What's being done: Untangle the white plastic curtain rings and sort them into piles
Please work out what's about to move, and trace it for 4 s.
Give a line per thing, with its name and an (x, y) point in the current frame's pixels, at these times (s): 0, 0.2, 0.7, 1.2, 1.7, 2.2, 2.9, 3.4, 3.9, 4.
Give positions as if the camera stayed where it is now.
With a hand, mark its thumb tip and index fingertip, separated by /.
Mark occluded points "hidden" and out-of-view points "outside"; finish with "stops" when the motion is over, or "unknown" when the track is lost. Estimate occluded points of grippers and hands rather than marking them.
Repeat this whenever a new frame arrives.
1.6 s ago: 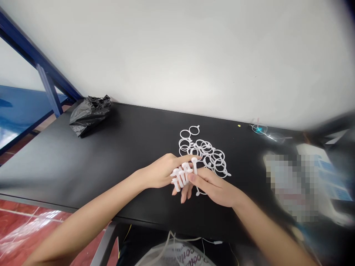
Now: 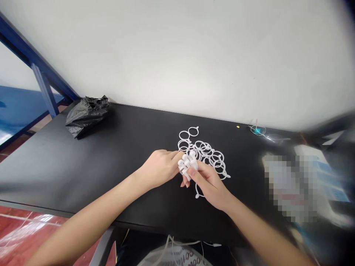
bunch of white curtain rings: (187, 165) (189, 166) (187, 168) (185, 171) (184, 174) (182, 181) (146, 140) (149, 138) stops
white curtain ring: (193, 132) (193, 132) (193, 132) (193, 132) (193, 132) (193, 132) (193, 132) (195, 131) (203, 130) (207, 132)
left hand: (183, 161)/(177, 167) (182, 164)/(173, 171) (185, 166)/(191, 162) (184, 165)/(183, 167) (188, 169)/(193, 163) (186, 176)/(184, 177) (144, 141)/(142, 143) (142, 141)/(143, 133) (185, 146)/(192, 137) (184, 146)/(191, 138)
right hand: (188, 167)/(187, 181) (188, 171)/(188, 187) (187, 173)/(186, 189) (191, 167)/(180, 186) (188, 176)/(177, 198) (187, 182)/(178, 200) (218, 137)/(211, 138) (199, 135)/(196, 135) (204, 134)/(202, 137) (208, 137)/(206, 139)

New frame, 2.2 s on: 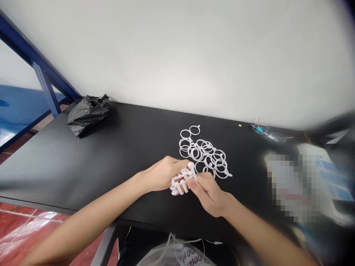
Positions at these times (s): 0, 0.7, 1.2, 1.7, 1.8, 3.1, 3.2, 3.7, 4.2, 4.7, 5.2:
bunch of white curtain rings: (184, 180) (147, 139) stops
bunch of white curtain rings: hidden hidden hidden hidden hidden (178, 137) (177, 139) (184, 148) (177, 143) (188, 152) (188, 149)
white curtain ring: (195, 130) (195, 130) (196, 130) (204, 129) (209, 131) hidden hidden hidden hidden hidden hidden
left hand: (187, 175)/(185, 176) (145, 140)/(143, 142) (143, 140)/(144, 133) (186, 145)/(193, 136) (185, 145)/(192, 136) (175, 122)/(184, 124) (175, 123)/(184, 125) (181, 130)/(191, 135) (175, 126)/(186, 131) (186, 134)/(199, 140) (192, 143)/(202, 145)
right hand: (189, 181)/(180, 199) (220, 136)/(212, 137) (200, 134)/(197, 134) (205, 133)/(204, 136) (209, 135)/(207, 138) (185, 163)/(186, 163) (185, 163)/(186, 166) (203, 153)/(199, 153) (200, 156)/(197, 160) (202, 152)/(200, 152) (209, 146)/(206, 155)

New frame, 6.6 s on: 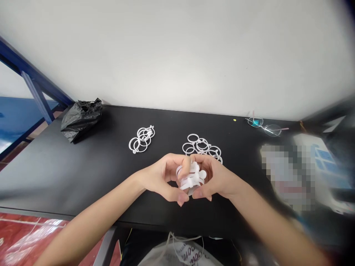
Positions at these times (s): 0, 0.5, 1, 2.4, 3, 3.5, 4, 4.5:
bunch of white curtain rings: (191, 176) (188, 164) (191, 169) (186, 177) (182, 168) (144, 147) (144, 145) hidden
left hand: (190, 203)/(179, 181) (188, 166)/(176, 163) (189, 169)/(199, 159) (189, 174)/(188, 175) (180, 164)/(180, 168) (136, 146)/(138, 150) (141, 140)/(141, 135) (190, 158)/(191, 151)
right hand: (193, 199)/(188, 174) (186, 185)/(192, 168) (182, 182)/(184, 187) (185, 184)/(185, 202) (185, 177)/(182, 180) (199, 146)/(194, 147) (211, 137)/(206, 140) (203, 152)/(201, 151)

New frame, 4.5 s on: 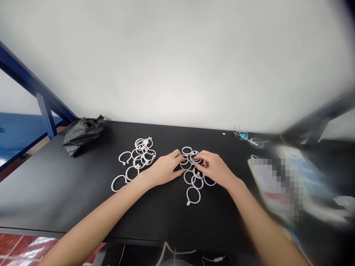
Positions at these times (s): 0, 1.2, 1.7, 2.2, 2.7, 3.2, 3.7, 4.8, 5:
bunch of white curtain rings: hidden (174, 149) (180, 153) (178, 155) (179, 156) (191, 173) (187, 175) (186, 174) (183, 174)
left hand: (184, 169)/(185, 162) (184, 156)/(184, 162) (184, 160)/(182, 165) (179, 150)/(189, 153) (184, 157)/(190, 157) (195, 187)/(200, 193) (197, 190)/(201, 186) (185, 189)/(185, 178) (182, 178)/(186, 170)
right hand: (195, 163)/(194, 163) (197, 161)/(198, 161) (197, 156)/(198, 159) (190, 160)/(189, 163) (197, 158)/(193, 159) (183, 176)/(177, 168) (180, 177)/(175, 167) (186, 191)/(187, 182) (182, 184)/(184, 186)

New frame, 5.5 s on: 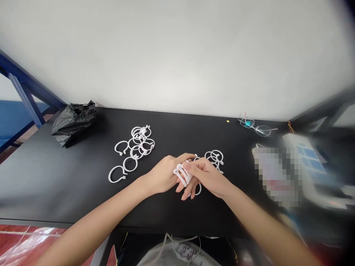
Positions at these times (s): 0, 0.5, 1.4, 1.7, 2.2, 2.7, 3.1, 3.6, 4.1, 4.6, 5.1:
bunch of white curtain rings: (183, 173) (181, 167) (128, 142) (128, 152) hidden hidden hidden hidden hidden hidden hidden
bunch of white curtain rings: hidden hidden hidden hidden hidden hidden hidden (174, 156) (179, 161) (183, 162) (183, 157)
left hand: (187, 171)/(196, 162) (183, 167)/(187, 168) (132, 145)/(126, 147) (125, 151)/(120, 141) (140, 164)/(130, 136) (194, 183)/(197, 173) (180, 174)/(184, 177) (178, 156)/(182, 159) (179, 166)/(185, 161) (183, 155)/(182, 144) (187, 160)/(185, 146)
right hand: (182, 162)/(179, 184) (182, 171)/(180, 185) (189, 154)/(182, 152) (194, 148)/(188, 150) (204, 148)/(203, 147) (216, 165)/(214, 160) (212, 167)/(209, 168) (205, 160)/(204, 163) (196, 160)/(187, 161) (188, 161)/(185, 158) (193, 158)/(193, 153)

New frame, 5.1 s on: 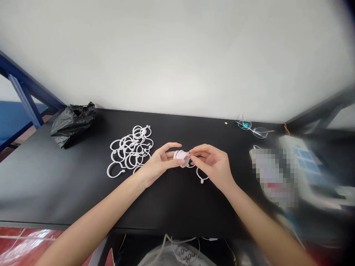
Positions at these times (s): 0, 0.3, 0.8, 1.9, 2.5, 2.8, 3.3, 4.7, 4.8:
bunch of white curtain rings: (181, 157) (178, 155) (186, 163) (188, 170) (169, 148) (172, 153) (173, 151) (190, 167) (190, 166)
white curtain ring: (189, 160) (189, 160) (189, 160) (189, 160) (189, 160) (196, 149) hidden hidden hidden
left hand: (185, 161)/(183, 147) (183, 157)/(180, 148) (191, 177)/(189, 169) (198, 186)/(195, 189) (170, 141)/(181, 144) (176, 145)/(188, 152) (183, 154)/(190, 157) (195, 185)/(187, 162) (196, 186)/(190, 155)
right hand: (191, 158)/(192, 154) (192, 155)/(193, 154) (183, 163)/(176, 176) (185, 173)/(184, 173) (195, 156)/(195, 159) (198, 147)/(198, 151) (192, 152)/(190, 158) (188, 171)/(190, 168) (190, 170)/(189, 166)

